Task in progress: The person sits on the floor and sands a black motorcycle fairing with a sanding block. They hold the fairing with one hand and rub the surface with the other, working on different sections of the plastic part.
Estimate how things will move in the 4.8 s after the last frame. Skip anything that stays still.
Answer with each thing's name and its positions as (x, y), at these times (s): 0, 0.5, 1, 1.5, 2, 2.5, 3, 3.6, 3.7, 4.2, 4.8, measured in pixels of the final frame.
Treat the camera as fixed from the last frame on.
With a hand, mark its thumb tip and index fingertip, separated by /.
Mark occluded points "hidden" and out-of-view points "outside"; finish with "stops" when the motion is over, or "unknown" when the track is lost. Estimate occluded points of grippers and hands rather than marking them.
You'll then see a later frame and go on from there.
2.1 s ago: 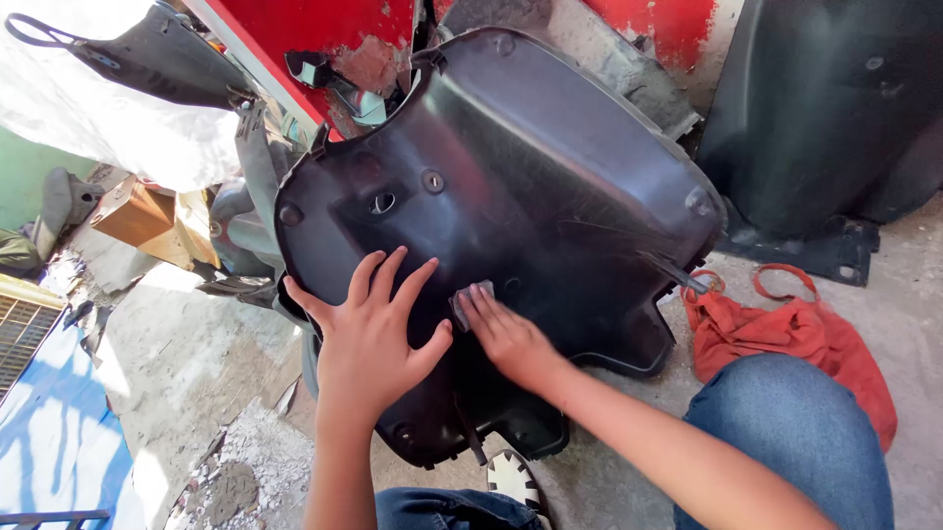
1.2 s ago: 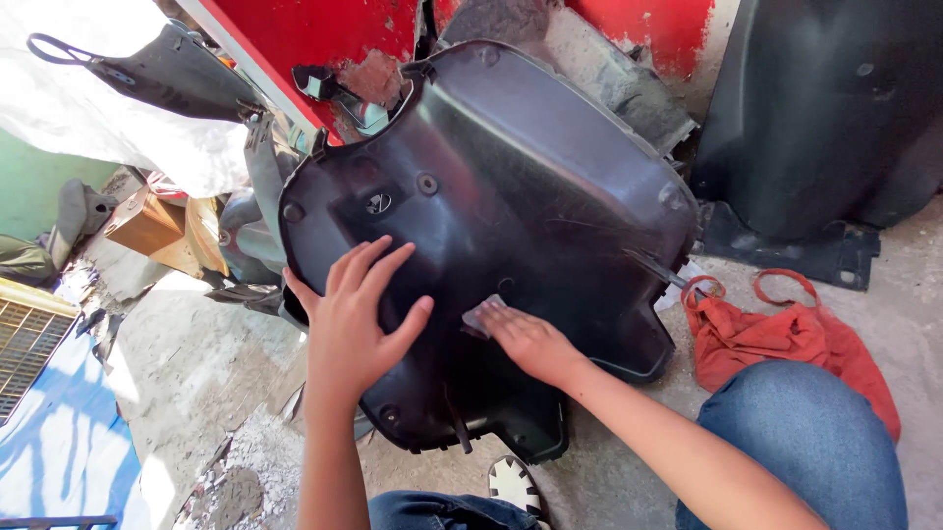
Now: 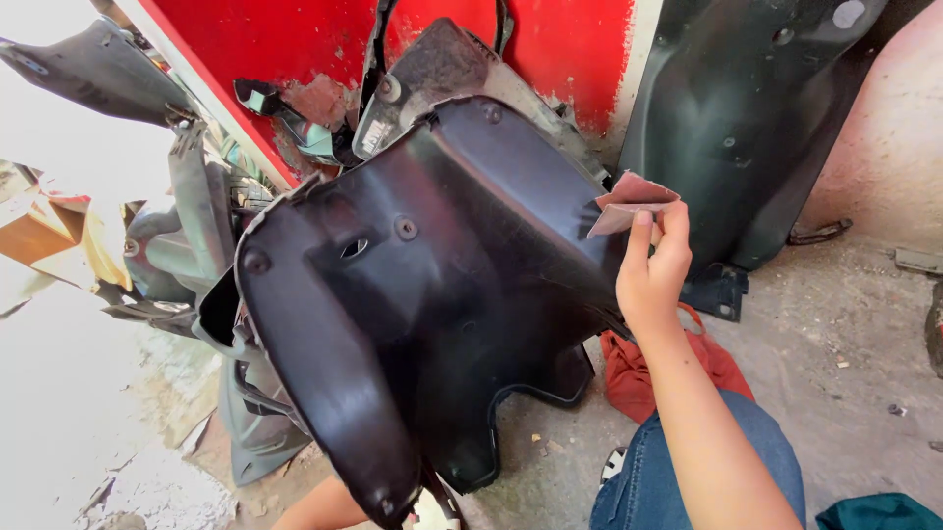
black plastic motorcycle fairing: (435, 302) (443, 281) (458, 312) (449, 329) (499, 355) (553, 383) (561, 393) (560, 403) (556, 400) (578, 410) (594, 401)
folded piece of sandpaper: (632, 203) (632, 194) (650, 230) (623, 248) (721, 275) (755, 295) (778, 308) (743, 295) (741, 284) (719, 321) (738, 329)
left hand: (394, 476)/(396, 447) (392, 428)/(398, 425) (317, 322)/(329, 336) (315, 298)/(326, 311) (384, 288)/(394, 297) (453, 309)/(454, 313) (452, 403)/(417, 382) (517, 513)/(500, 442) outside/(512, 462) (513, 381)/(483, 343) (510, 358)/(488, 357)
right hand: (644, 213)/(644, 214) (641, 201)/(629, 190) (658, 240)/(634, 226) (627, 260)/(606, 249) (719, 291)/(700, 279) (753, 311)/(734, 302) (775, 324)/(743, 307) (744, 307)/(723, 289) (743, 300)/(722, 290) (723, 330)/(723, 321) (747, 333)/(747, 331)

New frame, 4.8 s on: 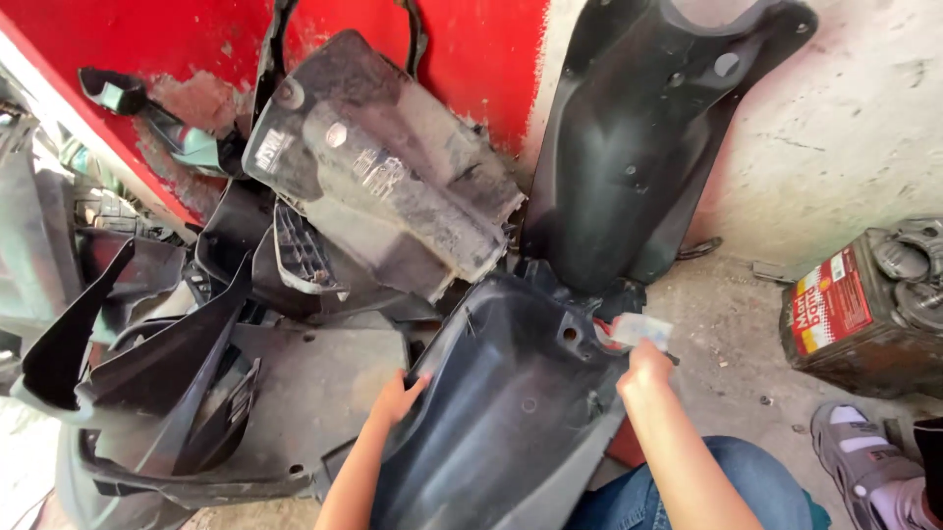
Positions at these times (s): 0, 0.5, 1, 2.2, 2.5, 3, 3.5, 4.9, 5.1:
black plastic motorcycle fairing: (516, 412) (558, 424) (547, 406) (405, 361) (392, 368) (390, 366) (382, 369) (376, 366) (375, 367)
folded piece of sandpaper: (638, 331) (739, 345) (770, 354) (549, 326) (532, 317) (561, 310) (531, 339) (511, 341) (502, 373)
left hand: (430, 377)/(406, 377) (460, 378)/(437, 365) (434, 348)/(415, 343) (250, 401)/(242, 402) (230, 430)/(224, 427) (305, 329)/(255, 309) (294, 343)/(248, 326) (283, 336)/(230, 318) (278, 336)/(223, 315)
right hand: (646, 335)/(644, 332) (742, 356)/(724, 339) (768, 371)/(748, 356) (559, 336)/(548, 326) (541, 326)/(530, 318) (567, 319)/(570, 307) (543, 374)/(516, 353) (514, 370)/(502, 351) (510, 393)/(492, 371)

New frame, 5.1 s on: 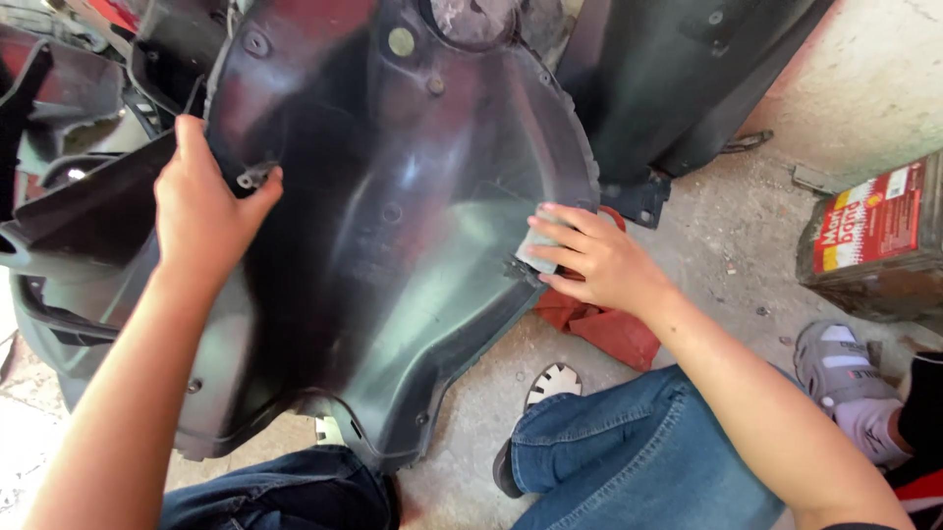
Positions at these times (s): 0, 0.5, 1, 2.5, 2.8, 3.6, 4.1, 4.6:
black plastic motorcycle fairing: (390, 221) (392, 226) (388, 226) (394, 217) (385, 219) (374, 205) stops
folded piece of sandpaper: (542, 243) (555, 217) (560, 212) (525, 230) (525, 214) (532, 177) (507, 203) (530, 157)
left hand: (273, 169)/(200, 129) (279, 176)/(214, 144) (275, 174)/(210, 133) (269, 174)/(204, 138) (267, 180)/(203, 146) (243, 160)/(216, 146) (245, 165)/(217, 147) (261, 168)/(206, 140)
right hand: (547, 266)/(532, 240) (559, 261)/(540, 239) (558, 255)/(553, 235) (542, 248)/(527, 231) (539, 246)/(511, 220) (531, 219)/(515, 191) (511, 235)/(500, 218) (519, 210)/(513, 191)

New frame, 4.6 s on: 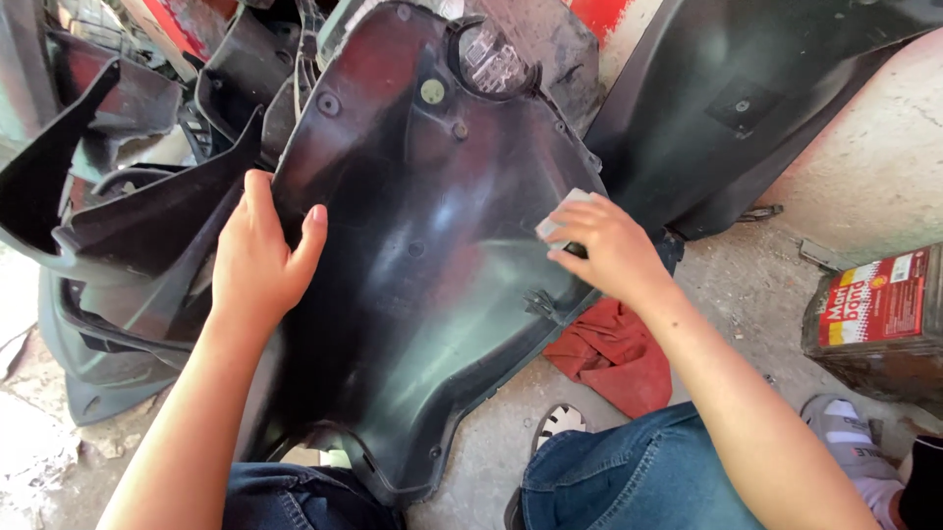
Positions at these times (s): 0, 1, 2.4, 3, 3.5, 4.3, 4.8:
folded piece of sandpaper: (566, 218) (532, 219) (554, 196) (510, 252) (549, 208) (559, 226) (512, 259)
left hand: (322, 210)/(274, 179) (312, 225)/(333, 163) (322, 232)/(367, 186) (330, 235)/(372, 190) (329, 236)/(371, 193) (333, 231)/(370, 198) (339, 229)/(366, 197)
right hand: (551, 265)/(547, 247) (535, 263)/(527, 252) (547, 240)/(540, 228) (524, 273)/(511, 261) (535, 249)/(529, 229) (541, 266)/(539, 243) (520, 282)/(509, 268)

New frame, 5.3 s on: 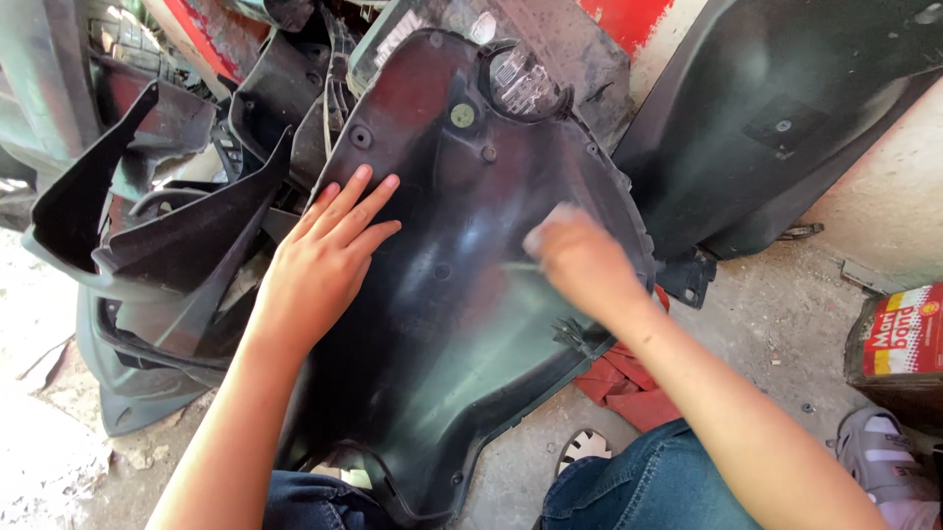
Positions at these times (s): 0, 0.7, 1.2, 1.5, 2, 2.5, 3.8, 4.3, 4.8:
folded piece of sandpaper: (548, 230) (513, 271) (509, 265) (509, 261) (501, 278) (506, 266) (526, 229) (552, 217) (529, 252)
left hand: (367, 253)/(393, 223) (370, 253)/(392, 233) (368, 252)/(391, 231) (372, 254)/(394, 234) (370, 253)/(393, 235) (370, 252)/(393, 235) (376, 258)/(398, 239) (375, 260)/(395, 242) (374, 257)/(393, 247)
right hand: (548, 270)/(542, 257) (523, 297)/(507, 283) (519, 285)/(506, 280) (512, 292)/(502, 288) (514, 315)/(495, 300) (518, 293)/(505, 287) (527, 261)/(516, 246) (543, 253)/(533, 239) (528, 284)/(514, 270)

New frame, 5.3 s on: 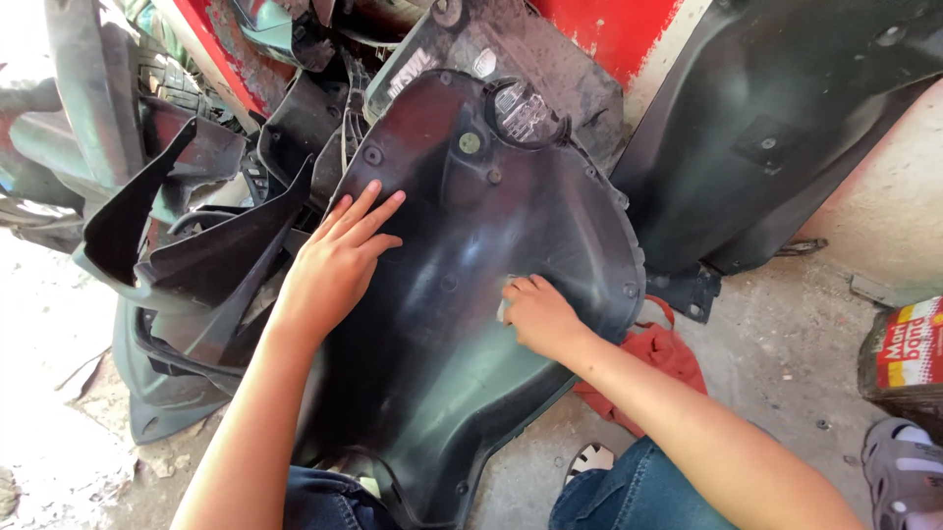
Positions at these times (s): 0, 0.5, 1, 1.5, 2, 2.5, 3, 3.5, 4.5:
folded piece of sandpaper: (510, 297) (519, 270) (514, 271) (500, 319) (495, 285) (511, 258) (511, 267) (504, 298) (491, 314)
right hand: (525, 322)/(512, 318) (534, 309)/(518, 299) (522, 302)/(508, 295) (515, 338)/(505, 335) (504, 304)/(498, 297) (513, 285)/(499, 277) (515, 292)/(502, 277) (503, 326)/(501, 307) (489, 343)/(485, 318)

